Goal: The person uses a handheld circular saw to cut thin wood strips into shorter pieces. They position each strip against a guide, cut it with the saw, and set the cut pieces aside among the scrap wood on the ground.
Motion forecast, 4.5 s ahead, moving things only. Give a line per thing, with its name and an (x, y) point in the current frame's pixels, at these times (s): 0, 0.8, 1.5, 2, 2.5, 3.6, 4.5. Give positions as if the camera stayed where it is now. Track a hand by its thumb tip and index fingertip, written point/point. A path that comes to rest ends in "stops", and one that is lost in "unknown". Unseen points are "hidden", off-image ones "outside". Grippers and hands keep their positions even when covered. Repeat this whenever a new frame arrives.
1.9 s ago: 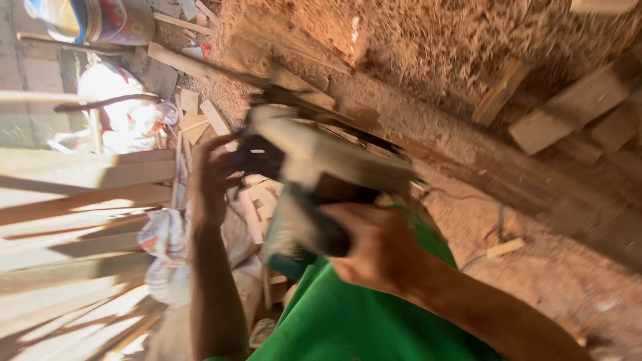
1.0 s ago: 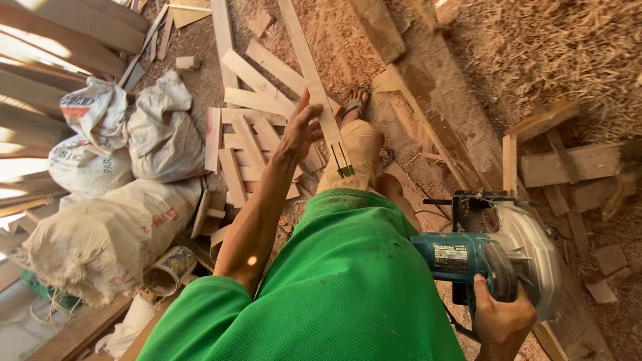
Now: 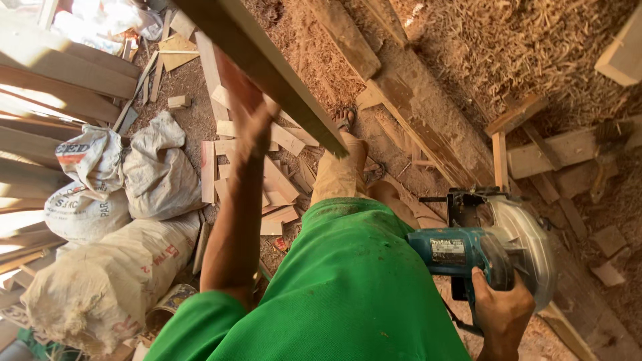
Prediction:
teal and silver circular saw: (483, 251) (472, 273) (482, 250) (443, 180) (404, 174) (371, 179) (362, 181)
long wood strip with slotted ends: (266, 65) (365, 100) (369, 103) (368, 109) stops
left hand: (277, 103)/(217, 35) (392, 116)/(362, 82) (397, 113)/(364, 85) (347, 117)/(340, 112) (359, 134)/(351, 133) (316, 134)/(316, 135) (319, 138)/(313, 129)
right hand: (477, 270)/(493, 267) (460, 291)/(476, 293) (465, 270)/(476, 267) (432, 235)/(443, 210) (402, 226)/(408, 197) (378, 233)/(382, 208) (370, 226)/(371, 211)

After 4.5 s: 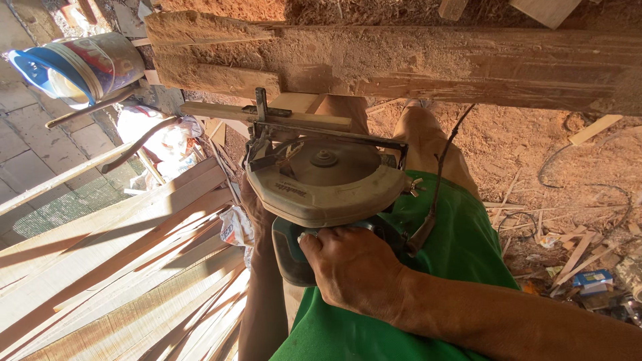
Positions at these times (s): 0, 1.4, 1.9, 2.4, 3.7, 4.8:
teal and silver circular saw: (323, 191) (316, 184) (314, 182) (310, 179) (312, 174) (313, 173)
left hand: (269, 174)/(266, 164) (265, 172)/(263, 164) (261, 169)/(261, 162) (259, 167)/(259, 163) (264, 163)/(260, 156) (263, 161)/(261, 157)
right hand: (323, 262)/(317, 246) (311, 259)/(302, 240) (304, 255)/(295, 235) (300, 254)/(293, 233) (302, 246)/(293, 223) (303, 243)/(295, 221)

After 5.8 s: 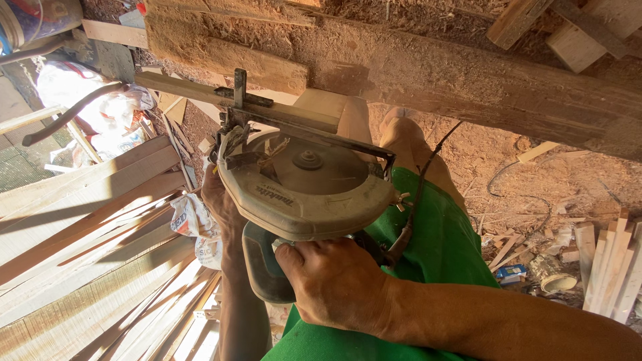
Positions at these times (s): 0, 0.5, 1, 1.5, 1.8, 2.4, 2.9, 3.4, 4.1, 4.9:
teal and silver circular saw: (304, 193) (290, 189) (242, 275) (404, 326) outside (536, 331) (539, 336) (522, 327) (516, 305) (449, 290)
left hand: (241, 172)/(233, 161) (229, 171)/(229, 157) (155, 291)/(153, 273) (308, 309)/(299, 291) (430, 316)/(419, 282) (433, 266)/(416, 239) (446, 284)/(371, 245) (421, 269)/(328, 237) (427, 262)/(340, 224) (356, 235)/(349, 212)
right hand: (299, 282)/(290, 258) (298, 281)/(295, 264) outside/(290, 359) outside outside outside outside outside outside/(537, 342) outside

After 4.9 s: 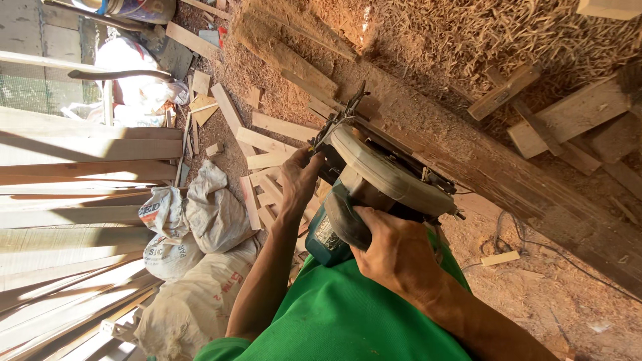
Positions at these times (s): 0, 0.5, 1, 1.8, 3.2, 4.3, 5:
teal and silver circular saw: (369, 186) (352, 175) (345, 187) (324, 180) (317, 165) (297, 144) (292, 152)
left hand: (320, 153)/(320, 147) (299, 148)/(302, 147) (289, 153)/(293, 153) (277, 152)/(276, 148) (272, 135)/(271, 133) (265, 122)/(266, 120) (246, 122)/(250, 120)
right hand: (351, 238)/(354, 207) (325, 234)/(328, 200) (328, 233)/(330, 221) (311, 220)/(313, 209) (297, 207)/(299, 196) (267, 189)/(275, 178) (271, 217)/(280, 194)

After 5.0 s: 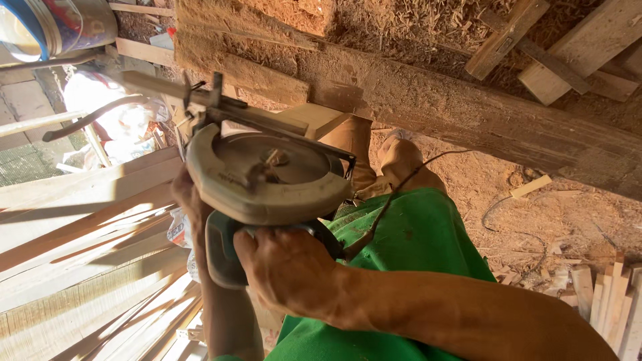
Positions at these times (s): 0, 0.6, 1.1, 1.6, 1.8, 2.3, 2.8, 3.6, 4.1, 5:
teal and silver circular saw: (263, 186) (419, 198) (527, 224) (506, 223) (501, 218) (503, 217) (492, 209) (484, 187) (461, 158) (467, 115)
long wood strip with slotted ends: (319, 120) (319, 120) (306, 106) (337, 155) (334, 151) (339, 147) (334, 133) (318, 116) (313, 120) (313, 120)
left hand: (205, 165)/(211, 157) (302, 139)/(301, 129) (344, 114)/(296, 98) (372, 196)/(349, 179) (365, 190)/(344, 174) (361, 178)/(339, 160) (351, 151)/(317, 129) (350, 121)/(304, 113) (377, 144)/(362, 113) (418, 74)/(414, 71)
right hand: (257, 276)/(257, 250) (417, 272)/(417, 239) (515, 262)/(541, 246) (502, 259)/(515, 242) (497, 257)/(514, 243) (496, 258)/(512, 250) (483, 248)/(503, 236) (473, 236)/(488, 216) (448, 205)/(445, 184) (494, 159)/(494, 143)

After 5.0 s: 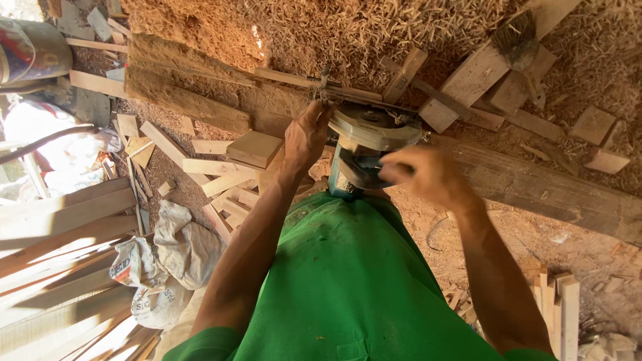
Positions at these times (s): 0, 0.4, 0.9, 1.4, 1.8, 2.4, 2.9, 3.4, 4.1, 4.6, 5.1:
teal and silver circular saw: (369, 140) (367, 138) (352, 144) (351, 145) (351, 140) (352, 139) (353, 141) (352, 140) (352, 139) (353, 136) (350, 121)
left hand: (330, 109)/(329, 107) (327, 102)/(326, 100) (315, 121)/(316, 113) (307, 111)/(308, 108) (306, 117)/(304, 112) (308, 115)/(308, 109) (311, 118)/(318, 105) (317, 113)/(316, 103) (314, 109)/(312, 104) (314, 111)/(313, 105) (281, 154)/(261, 149)
right hand: (390, 173)/(392, 161) (406, 123)/(406, 117) (349, 150)/(353, 142) (322, 118)/(329, 112) (322, 110)/(328, 106) (324, 111)/(326, 107) (326, 108)/(328, 99) (332, 104)/(327, 81) (345, 111)/(345, 106) (346, 108)/(346, 102) (362, 183)/(360, 153)

